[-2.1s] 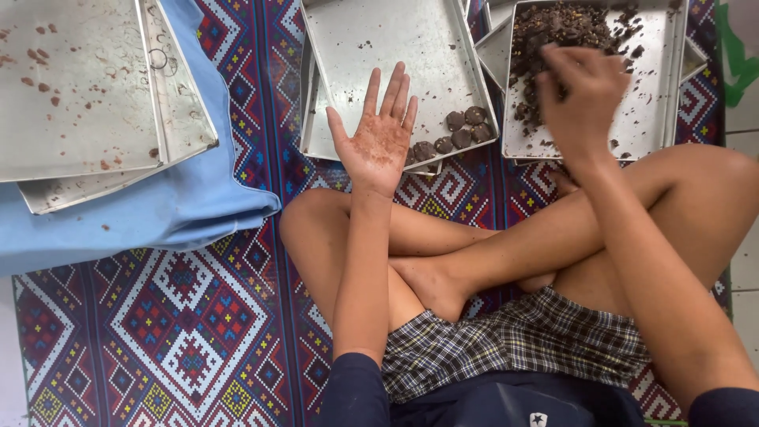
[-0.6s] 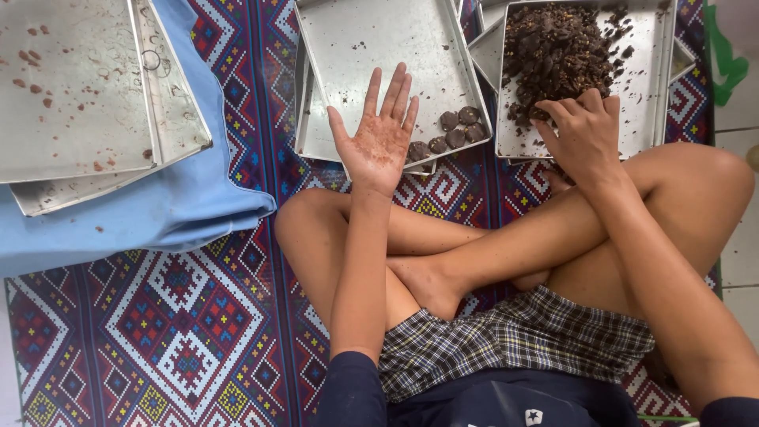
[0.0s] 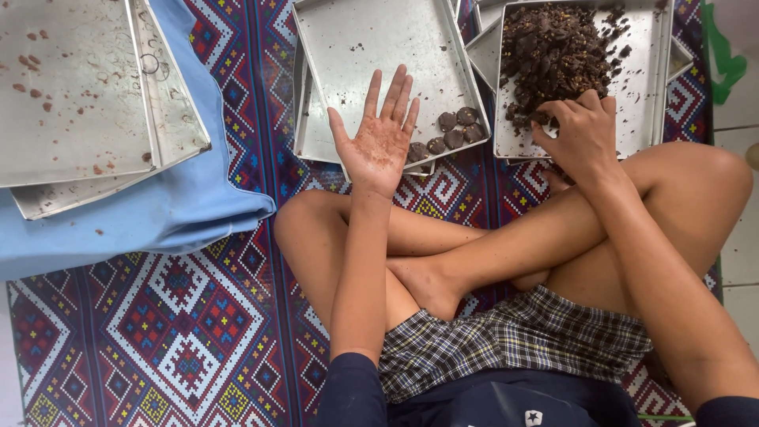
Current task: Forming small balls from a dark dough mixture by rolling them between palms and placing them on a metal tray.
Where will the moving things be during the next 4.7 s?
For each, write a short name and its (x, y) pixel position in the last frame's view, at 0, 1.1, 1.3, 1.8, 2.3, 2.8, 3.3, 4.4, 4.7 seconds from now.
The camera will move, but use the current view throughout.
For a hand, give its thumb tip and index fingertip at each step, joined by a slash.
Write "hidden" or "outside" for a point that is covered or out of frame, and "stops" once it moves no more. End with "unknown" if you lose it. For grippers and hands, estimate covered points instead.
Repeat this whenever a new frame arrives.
small lump of dark dough: (540, 117) (543, 128) (556, 122) (437, 150) (407, 147) (399, 147) stops
left hand: (328, 108)/(378, 70) (334, 105)/(385, 69) (335, 103)/(385, 67) (381, 106)/(432, 81) (378, 100)/(426, 76) (367, 102)/(412, 76) stops
right hand: (538, 122)/(545, 108) (548, 139)/(552, 125) (553, 128)/(560, 117) (442, 161)/(438, 143) (470, 128)/(473, 102) (536, 136)/(538, 117) (542, 130)/(538, 114) (538, 127)/(542, 113) (542, 118)/(543, 110)

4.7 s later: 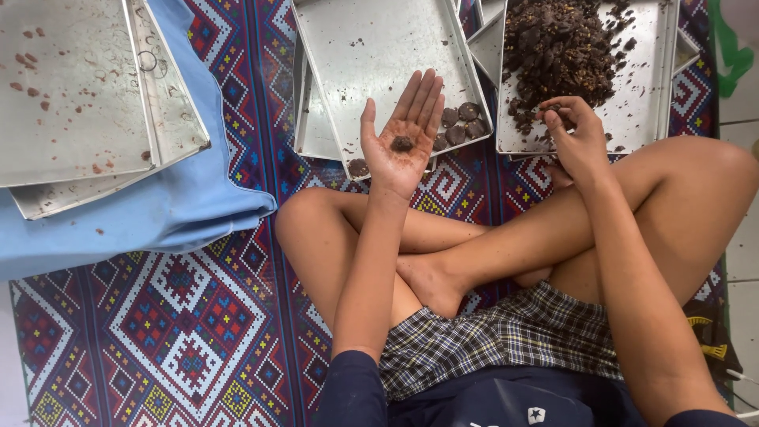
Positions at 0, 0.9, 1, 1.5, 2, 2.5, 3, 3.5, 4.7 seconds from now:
small lump of dark dough: (402, 144) (412, 149) (412, 149) (413, 147) stops
left hand: (370, 98)/(417, 73) (384, 103)/(432, 81) (384, 103)/(433, 81) (390, 102)/(436, 81) (405, 99)/(440, 78) (405, 98)/(443, 78) stops
right hand: (545, 115)/(546, 107) (471, 137)/(465, 117) (450, 147)/(441, 129) (430, 149)/(422, 132) (435, 145)/(429, 124) (446, 145)/(433, 124) (448, 139)/(432, 128) (441, 140)/(429, 133) (429, 148)/(415, 132)

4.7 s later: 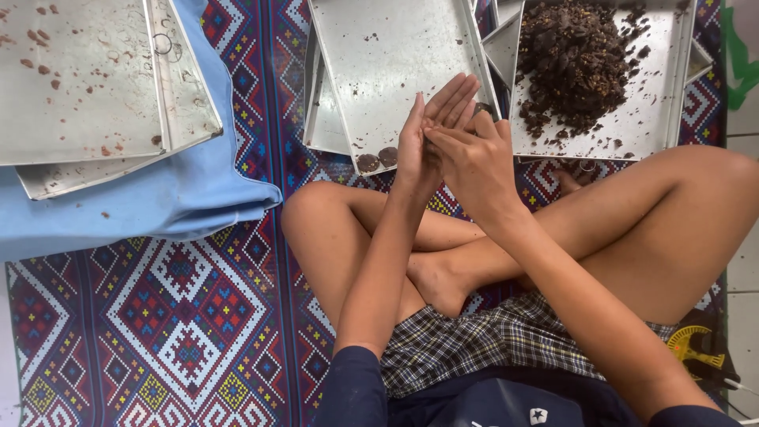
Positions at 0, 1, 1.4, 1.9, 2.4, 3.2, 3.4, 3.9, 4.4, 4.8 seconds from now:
left hand: (418, 93)/(462, 77) (397, 94)/(444, 67) (408, 95)/(456, 74) (417, 96)/(468, 85) (416, 98)/(463, 85) (402, 93)/(449, 72) (406, 96)/(454, 76) (393, 96)/(446, 73) (394, 101)/(457, 75) (392, 103)/(453, 77)
right hand: (442, 147)/(429, 129) (432, 150)/(430, 127) (439, 150)/(430, 138) (448, 147)/(432, 140) (439, 146)/(428, 147) (442, 163)/(434, 140) (432, 165)/(426, 131) (430, 178)/(419, 147) (448, 161)/(430, 130) (460, 159)/(442, 129)

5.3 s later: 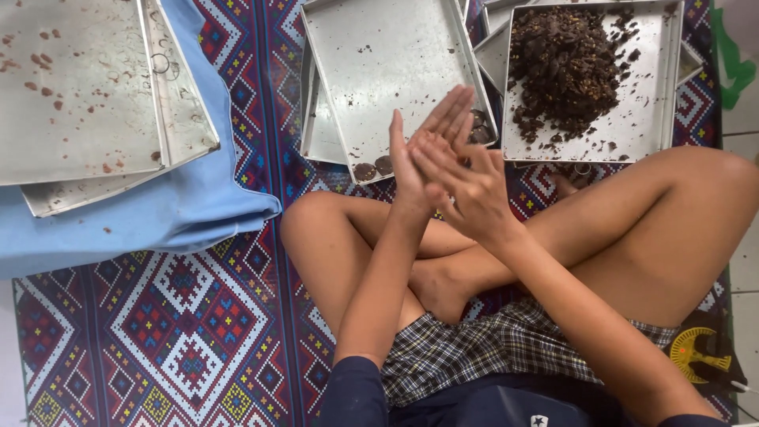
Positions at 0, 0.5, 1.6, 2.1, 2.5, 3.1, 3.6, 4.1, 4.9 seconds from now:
small lump of dark dough: (437, 148) (440, 146) (421, 163) (441, 142) (439, 144) (438, 147) (420, 161) (441, 150) (431, 152)
left hand: (393, 108)/(455, 86) (385, 109)/(454, 83) (381, 110)/(445, 84) (379, 110)/(444, 81) (381, 108)/(447, 83) (380, 107)/(448, 80) (379, 106)/(442, 79) (383, 107)/(451, 80) (375, 122)/(428, 86)
right hand: (435, 177)/(419, 149) (463, 169)/(441, 141) (448, 192)/(420, 163) (449, 161)/(434, 138) (431, 204)/(414, 172) (451, 167)/(435, 141) (439, 200)/(427, 161) (444, 154)/(461, 73) (387, 178)/(394, 99)

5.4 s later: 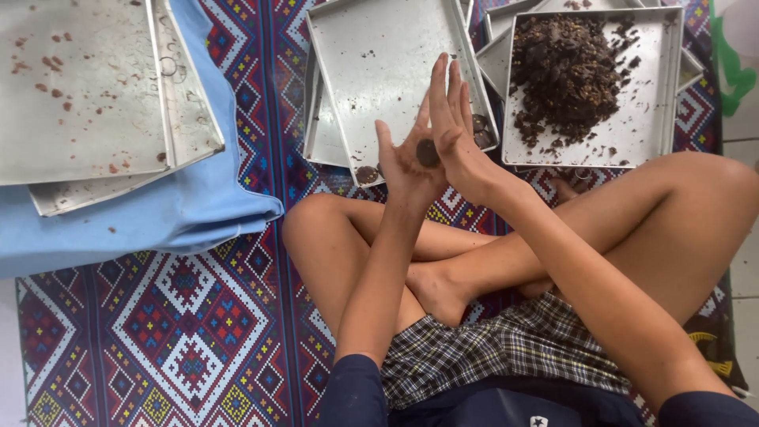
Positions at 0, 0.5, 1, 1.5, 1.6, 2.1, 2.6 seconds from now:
left hand: (377, 121)/(438, 89) (366, 131)/(412, 92) (359, 132)/(417, 100) (359, 128)/(418, 95) (359, 132)/(418, 99) (360, 132)/(408, 91) (351, 127)/(402, 84)
right hand: (447, 143)/(438, 62) (387, 169)/(403, 89) (395, 155)/(404, 78) (390, 145)/(403, 66) (380, 162)/(390, 76) (380, 158)/(394, 81) (374, 163)/(384, 81)

